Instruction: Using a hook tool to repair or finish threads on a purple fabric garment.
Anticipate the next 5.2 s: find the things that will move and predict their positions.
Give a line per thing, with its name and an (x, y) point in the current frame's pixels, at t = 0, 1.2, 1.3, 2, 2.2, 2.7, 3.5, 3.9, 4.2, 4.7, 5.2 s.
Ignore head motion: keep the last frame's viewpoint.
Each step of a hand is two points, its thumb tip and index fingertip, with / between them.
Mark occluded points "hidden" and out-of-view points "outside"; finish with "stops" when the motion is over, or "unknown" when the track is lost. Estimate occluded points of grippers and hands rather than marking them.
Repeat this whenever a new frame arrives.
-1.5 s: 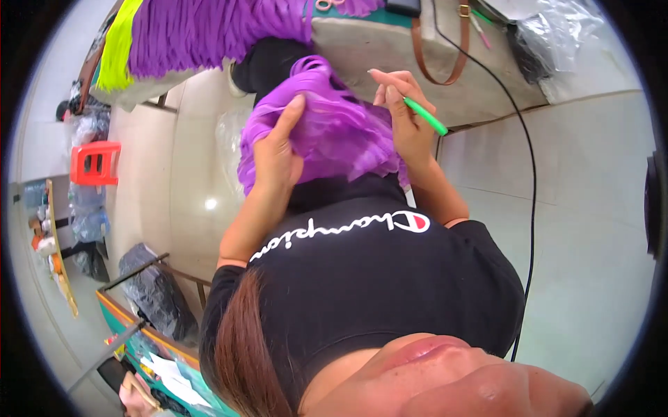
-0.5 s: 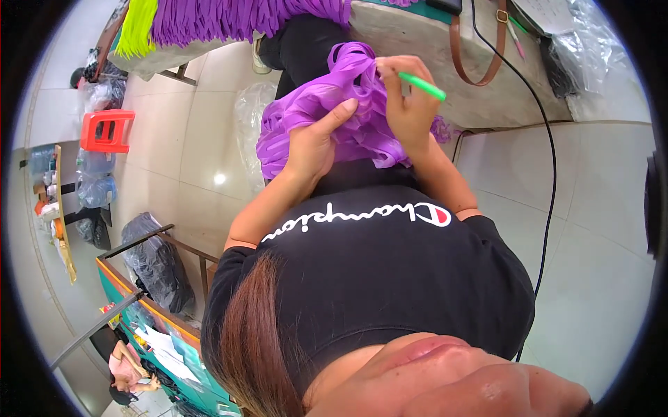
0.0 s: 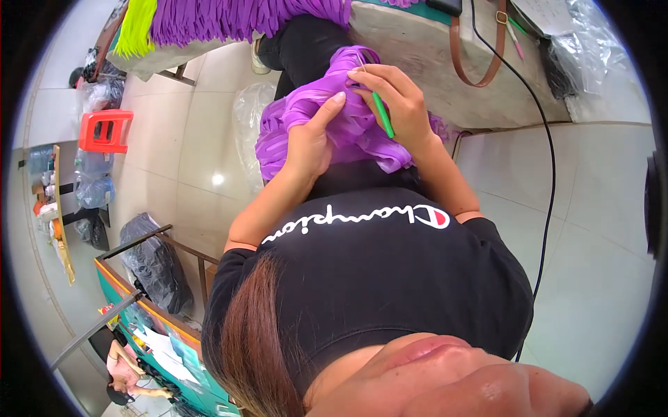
purple fringed fabric garment: (332, 115) (334, 118) (334, 119) (332, 121) (332, 122) (330, 123) (334, 121) (336, 121) (336, 119) (359, 115) (348, 107)
green-handled hook tool: (381, 111) (405, 104) (405, 103) (399, 109) (400, 108) (397, 113) (395, 101) (395, 105) (397, 91) (429, 101) (430, 103)
left hand: (339, 95)/(347, 82) (331, 88)/(336, 83) (332, 89)/(337, 84) (338, 93)/(342, 86) (340, 94)/(341, 87) (338, 96)/(338, 87) (335, 95)/(335, 85) (342, 98)/(338, 84) (341, 92)/(342, 83) (305, 83)/(329, 85) (250, 77)/(271, 59)
right hand: (364, 88)/(357, 74) (371, 91)/(362, 77) (371, 91)/(362, 79) (366, 99)/(365, 96) (367, 98)/(368, 95) (363, 102)/(366, 100) (369, 100)/(370, 101) (354, 93)/(377, 94) (361, 74)/(386, 81) (389, 82)/(410, 93) (490, 120)/(490, 121)

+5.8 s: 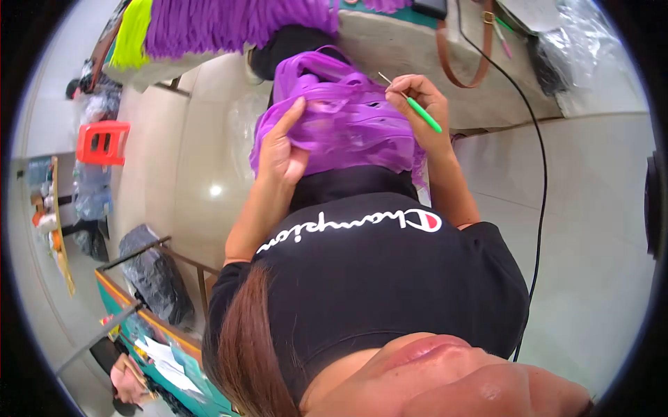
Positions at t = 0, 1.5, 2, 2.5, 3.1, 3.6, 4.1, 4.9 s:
purple fringed fabric garment: (336, 120) (318, 126) (322, 126) (321, 127) (319, 122) stops
green-handled hook tool: (417, 108) (380, 109) (382, 109) (386, 84) (394, 81) (388, 91) (381, 97) (386, 115)
left hand: (302, 103)/(307, 94) (314, 105)/(320, 97) (317, 107)/(320, 98) (310, 106)/(311, 97) (331, 109)/(328, 97) (317, 104)/(318, 92) (324, 104)/(326, 98) unknown
right hand: (392, 94)/(397, 89) (348, 96)/(344, 93) (346, 105)/(341, 104) (356, 82)/(353, 82) (343, 74)/(365, 76) (338, 84)/(359, 85) (327, 92)/(356, 88) (353, 100)/(351, 112)

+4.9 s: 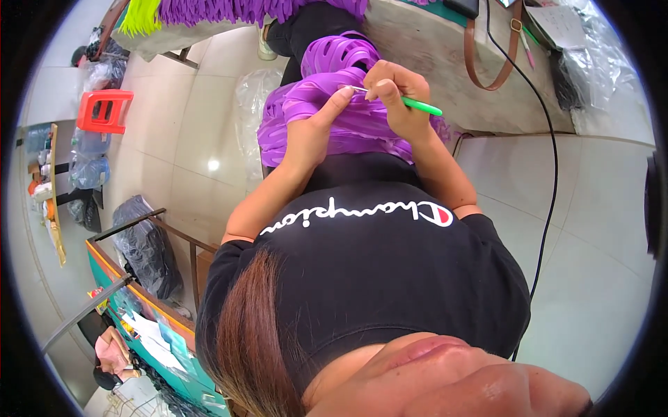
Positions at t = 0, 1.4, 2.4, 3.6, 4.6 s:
purple fringed fabric garment: (336, 104) (333, 106) (337, 103) (346, 97) (359, 105)
green-handled hook tool: (412, 103) (408, 106) (414, 97) (507, 157) (493, 121)
right hand: (382, 83)/(375, 95) (376, 83)/(372, 97) (363, 76)/(393, 87) (496, 131)/(494, 129) (487, 101)/(487, 111)

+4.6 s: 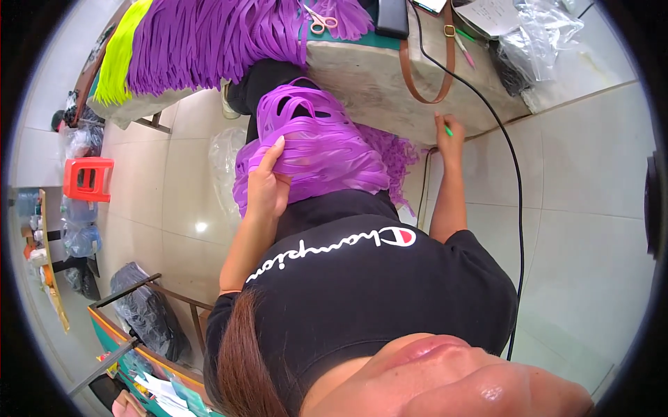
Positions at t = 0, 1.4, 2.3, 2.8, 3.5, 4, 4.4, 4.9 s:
purple fringed fabric garment: (313, 151) (312, 147) (306, 151) (293, 155) stops
green-handled hook tool: (448, 130) (463, 42) (425, 137) (353, 118) (353, 115) (354, 109) (343, 138) (366, 112)
left hand: (276, 140)/(284, 133) (289, 143)/(295, 130) (300, 140)/(297, 126) (303, 147)/(298, 131) (308, 149)/(302, 132) (300, 144)/(296, 129) stops
right hand: (437, 113)/(441, 123) (457, 28)/(457, 20) (411, 127)/(401, 131) (319, 128)/(319, 127) (323, 114)/(326, 113) (325, 119)/(320, 121) (316, 128)/(317, 126) (337, 113)/(331, 120)

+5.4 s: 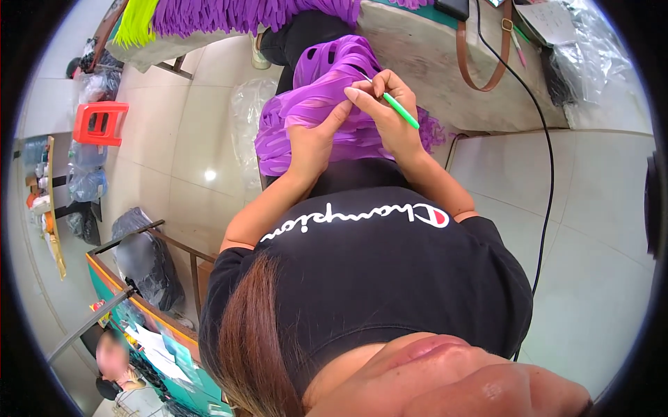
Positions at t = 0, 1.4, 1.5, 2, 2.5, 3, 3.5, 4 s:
green-handled hook tool: (397, 106) (402, 100) (398, 92) (389, 112) (397, 90) stops
left hand: (348, 104)/(343, 85) (336, 91)/(327, 78) (337, 93)/(329, 78) (338, 95)/(329, 83) (339, 95)/(330, 83) (348, 96)/(342, 81) (344, 89)/(338, 77) (353, 97)/(345, 83)
right hand: (354, 93)/(378, 95) (362, 93)/(364, 85) (362, 93)/(361, 85) (357, 100)/(356, 95) (364, 77)/(372, 79) (359, 74)/(386, 78) (354, 79)/(381, 82) (359, 74)/(386, 79)

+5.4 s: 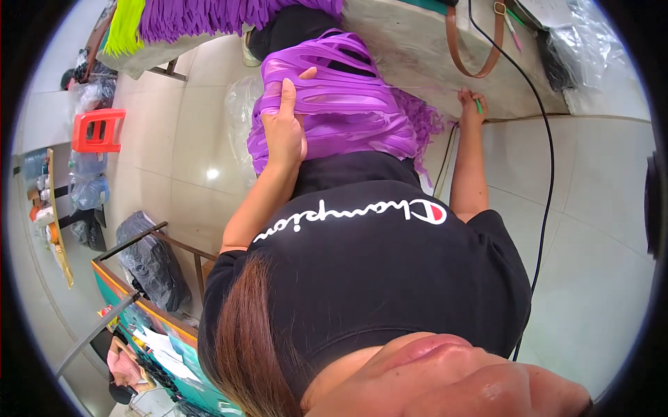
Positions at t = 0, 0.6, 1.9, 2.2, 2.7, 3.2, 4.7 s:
purple fringed fabric garment: (334, 104) (338, 103) (349, 102) (326, 101) (324, 104) (323, 105) (331, 107)
green-handled hook tool: (478, 104) (403, 96) (411, 94) (406, 99) (431, 97) (416, 83) (396, 78)
left hand: (285, 78)/(300, 66) (281, 81)/(296, 63) (295, 90)/(318, 75) (347, 96)/(345, 82) (350, 94)/(351, 83) (342, 90)/(346, 80) (355, 101)/(343, 73)
right hand: (465, 88)/(471, 97) (382, 90)/(397, 88) (371, 89)/(400, 87) (355, 86)/(388, 88) (425, 71)/(393, 73) (369, 85)/(370, 79) (353, 78)/(372, 74)

